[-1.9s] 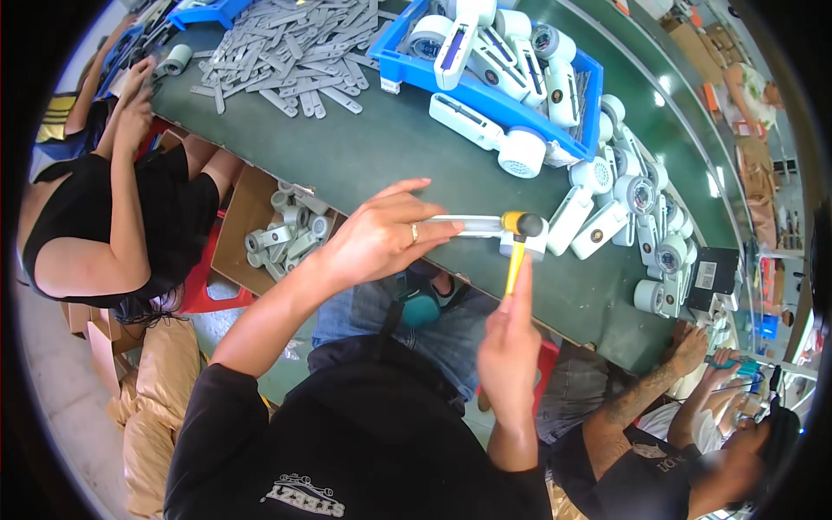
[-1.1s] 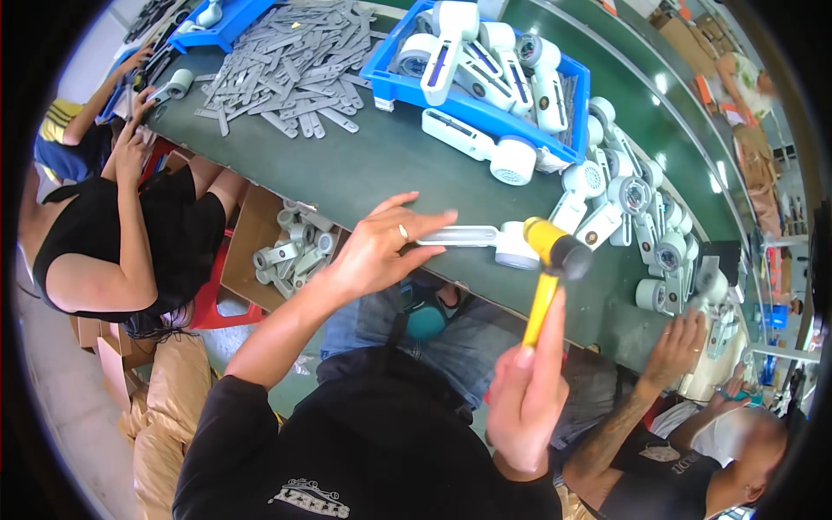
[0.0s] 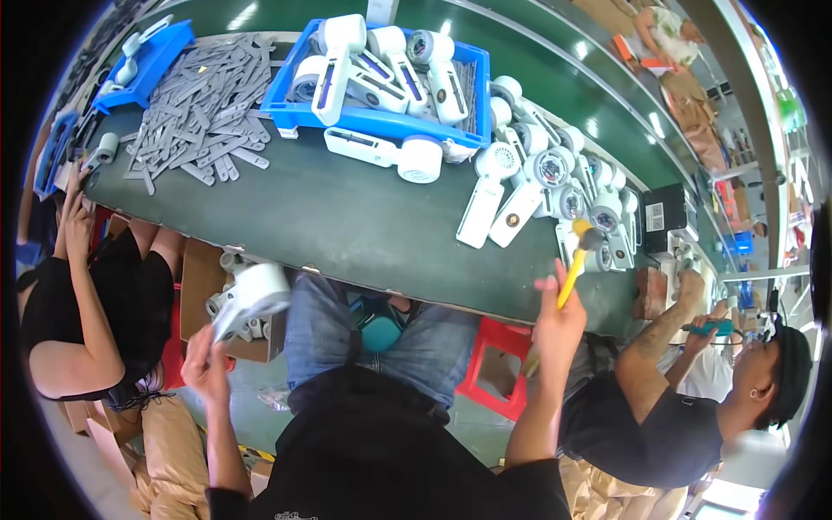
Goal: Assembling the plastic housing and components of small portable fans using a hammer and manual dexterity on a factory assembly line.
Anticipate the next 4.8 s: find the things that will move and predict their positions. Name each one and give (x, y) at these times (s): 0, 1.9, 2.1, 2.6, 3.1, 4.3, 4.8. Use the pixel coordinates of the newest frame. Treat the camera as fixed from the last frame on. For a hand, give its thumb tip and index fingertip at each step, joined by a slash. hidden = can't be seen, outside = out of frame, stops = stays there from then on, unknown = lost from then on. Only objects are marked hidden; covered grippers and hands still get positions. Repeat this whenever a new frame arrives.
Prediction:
yellow-handled mallet: (573, 270) (465, 261) (437, 268) (481, 257) (494, 254) (464, 225) (476, 238)
white portable fan: (524, 203) (416, 254) (403, 250) (394, 242) (397, 243) (416, 248) (418, 253)
grey plastic cover strip: hidden hidden hidden (232, 113) (269, 166) (422, 249) (430, 254)
left hand: (222, 340)/(214, 325) (408, 263)/(412, 250) (401, 264)/(405, 250) (218, 122)/(217, 113) (263, 169)/(265, 161) (403, 261)/(404, 236) (402, 263)/(401, 244)
right hand: (542, 281)/(548, 265) (440, 272)/(442, 260) (442, 278)/(436, 257) (452, 272)/(452, 245) (462, 269)/(458, 249) (439, 251)/(435, 240) (457, 246)/(438, 250)

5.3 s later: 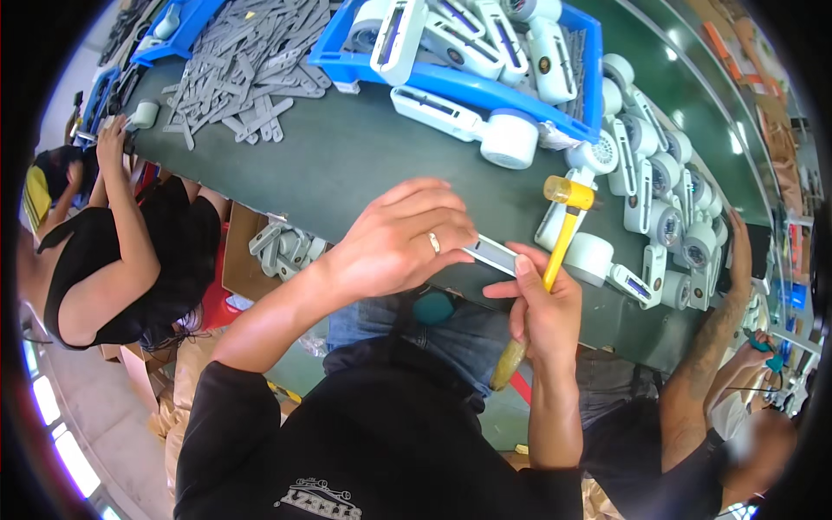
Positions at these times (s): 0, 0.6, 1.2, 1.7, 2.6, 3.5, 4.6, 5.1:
yellow-handled mallet: (558, 250) (567, 257) (552, 316) (591, 322) (520, 260) (498, 250) (443, 248) (448, 255)
white portable fan: (484, 250) (484, 243) (490, 245) (479, 249) (448, 194) (444, 195) (459, 197) (448, 198)
grey plastic cover strip: (495, 255) (511, 255) (510, 255) (497, 268) (415, 193) (417, 194) (408, 196) (393, 202)
left hand: (463, 259)/(470, 240) (477, 260)/(500, 253) (474, 257)/(498, 253) (465, 253)/(495, 244) (399, 215)/(409, 192) (401, 215)/(414, 194) (406, 219)/(352, 118) (403, 219)/(362, 127)
right hand: (522, 255)/(507, 247) (545, 277)/(545, 248) (539, 353)/(573, 309) (570, 350)/(616, 306) (503, 344)/(529, 287) (486, 338)/(524, 277) (452, 337)/(481, 274) (439, 326)/(475, 262)

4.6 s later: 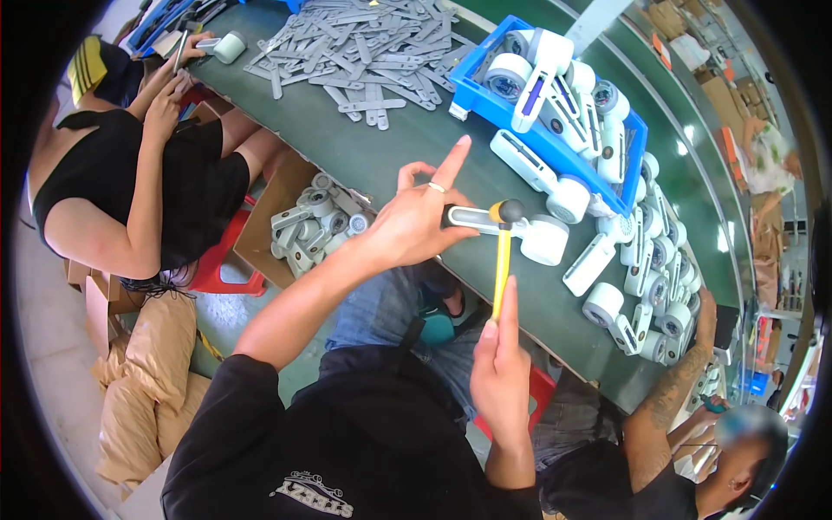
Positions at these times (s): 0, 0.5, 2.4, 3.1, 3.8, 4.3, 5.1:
yellow-handled mallet: (502, 266) (496, 275) (562, 263) (570, 261) (571, 262) (568, 261) (589, 286)
white portable fan: hidden hidden (501, 260) (502, 261) (503, 262) (502, 259) (488, 231)
grey plastic cover strip: hidden hidden hidden hidden hidden (367, 54) (513, 305)
left hand: (461, 238)/(455, 139) (465, 236)/(464, 150) (435, 44)/(432, 38) (404, 12)/(405, 8) (371, 25)/(374, 23) (365, 47)/(363, 45) (512, 285)/(515, 284)
right hand: (495, 341)/(526, 294) (475, 334)/(516, 286) (530, 302)/(537, 280) (535, 306)/(541, 282) (533, 305)/(541, 282) (533, 302)/(541, 279) (526, 322)/(530, 304)

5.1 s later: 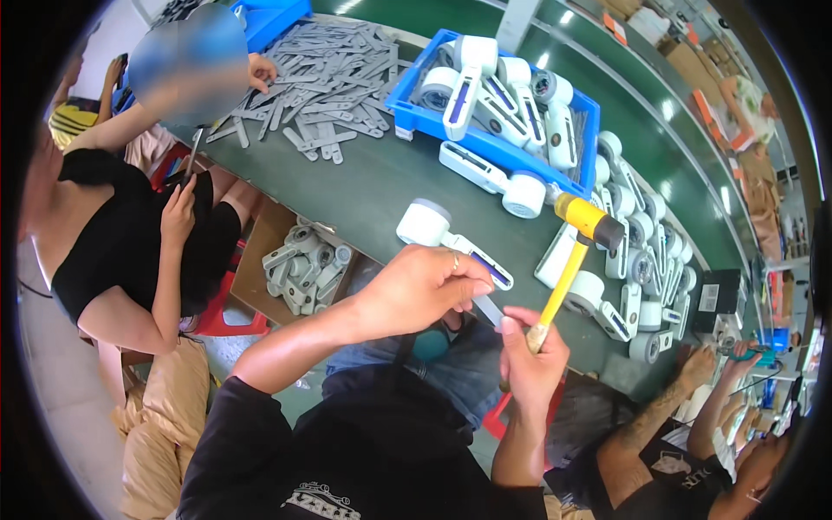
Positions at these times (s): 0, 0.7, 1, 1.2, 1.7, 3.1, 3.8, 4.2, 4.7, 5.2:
yellow-handled mallet: (564, 279) (530, 233) (520, 225) (534, 241) (535, 234) (524, 319) (531, 299) (493, 280) (506, 286) (454, 285)
white portable fan: (450, 242) (461, 252) (469, 257) (474, 260) (479, 264) (477, 269) (460, 231) (465, 237) stops
grey plastic cover strip: (487, 309) (481, 261) (485, 266) (487, 269) (486, 265) (489, 273) (443, 234) (452, 238) (446, 240) (430, 242)
left hand: (479, 290)/(485, 289) (463, 266)/(479, 223) (460, 269)/(468, 251) (461, 272)/(469, 254) (456, 274)/(485, 268) (468, 272)/(488, 264) (424, 260)/(431, 236) (430, 258)/(443, 242) (431, 260)/(414, 174) (434, 261)/(402, 167)
right hand: (504, 324)/(508, 307) (502, 270)/(502, 263) (502, 272)/(503, 265) (503, 273)/(499, 268) (499, 269)/(492, 266) (517, 379)/(535, 339) (517, 358)/(533, 315) (502, 348)/(527, 304) (490, 363)/(513, 315) (461, 349)/(474, 301)

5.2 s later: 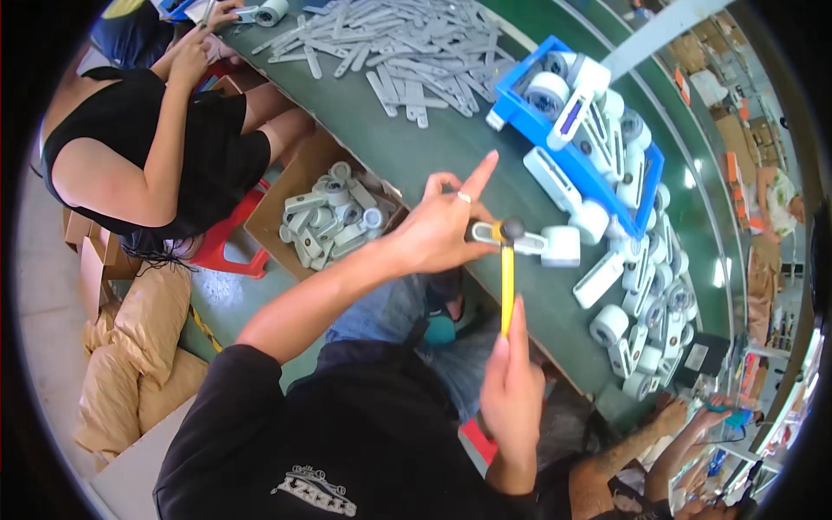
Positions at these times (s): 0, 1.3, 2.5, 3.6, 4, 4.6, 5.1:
yellow-handled mallet: (507, 283) (596, 319) (584, 323) (587, 322) (623, 367) (617, 322) (597, 295)
white portable fan: (614, 337) (538, 296) (538, 286) (534, 282) (534, 276) (557, 298) (553, 290)
grey plastic cover strip: hidden hidden hidden (504, 77) (577, 343) (559, 312) (551, 298)
left hand: (488, 254)/(493, 154) (338, 217)/(337, 195) (536, 241)/(542, 230) (500, 72)/(494, 76) (573, 328)/(572, 322) (532, 306)/(564, 274) (535, 299)/(559, 269)
right hand: (498, 348)/(521, 304) (558, 339)/(571, 326) (562, 334)/(564, 322) (562, 331)/(566, 322) (572, 355)/(584, 334) (573, 336)/(571, 318) (562, 314)/(559, 300)

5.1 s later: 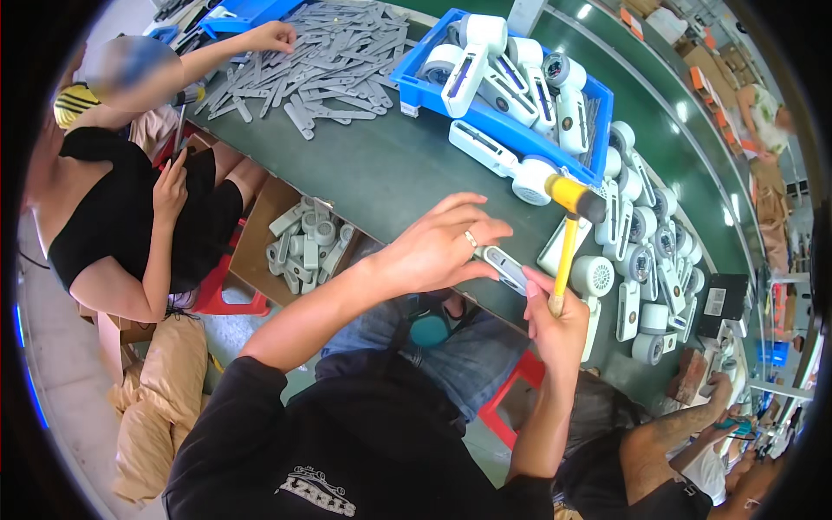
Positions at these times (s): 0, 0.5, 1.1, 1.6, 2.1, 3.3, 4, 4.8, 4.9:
yellow-handled mallet: (566, 256) (566, 256) (555, 242) (522, 318) (542, 314) (484, 278) (536, 250) (539, 244) (542, 246)
white portable fan: (497, 261) (499, 265) (491, 258) (485, 255) (476, 250) (451, 218) hidden hidden hidden
white portable fan: (590, 296) (590, 296) (590, 296) (590, 296) (590, 296) (590, 296) (484, 221) (477, 232) (478, 235)
grey plastic cover strip: (511, 270) (510, 275) (500, 264) (497, 262) (486, 269) (428, 230) hidden hidden hidden
left hand: (492, 275)/(505, 237) (481, 276)/(485, 257) (468, 266)/(490, 260) (471, 265)/(490, 257) (464, 247)/(491, 246) (425, 251)/(398, 173) (474, 274)/(451, 221) (310, 108)/(310, 104) (300, 101)/(302, 93)
right hand: (530, 285)/(525, 271) (528, 279)/(516, 272) (514, 275)/(514, 262) (515, 378)/(538, 340) (524, 363)/(545, 326) (472, 340)/(489, 291) (493, 284)/(506, 268) (506, 281)/(516, 256) (508, 284)/(519, 258)

